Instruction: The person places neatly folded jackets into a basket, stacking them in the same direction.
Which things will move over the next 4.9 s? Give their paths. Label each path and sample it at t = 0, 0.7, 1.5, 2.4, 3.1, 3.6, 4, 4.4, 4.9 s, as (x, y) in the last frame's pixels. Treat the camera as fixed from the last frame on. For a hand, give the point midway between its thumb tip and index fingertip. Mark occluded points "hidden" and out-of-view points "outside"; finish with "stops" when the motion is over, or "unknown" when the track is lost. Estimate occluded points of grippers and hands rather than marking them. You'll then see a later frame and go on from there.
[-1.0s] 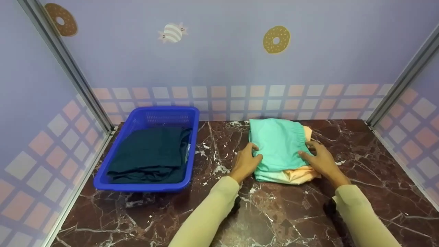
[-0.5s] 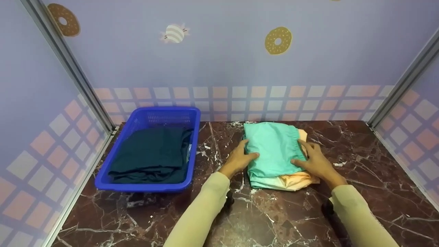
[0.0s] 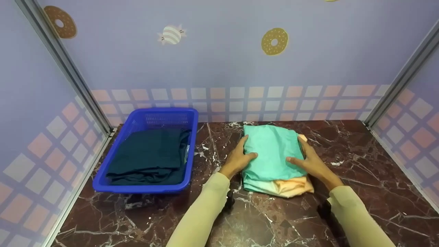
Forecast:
stack of folded mint and peach jackets: (274, 160) (273, 160) (270, 162) (267, 164) (265, 165) (260, 155) (250, 142) (232, 133) (207, 128)
left hand: (249, 141) (248, 145) (247, 148) (241, 146) (238, 149) (234, 136) (223, 121) (203, 111) (178, 105)
right hand: (291, 143) (288, 145) (285, 146) (281, 151) (281, 152) (279, 139) (272, 125) (255, 115) (233, 108)

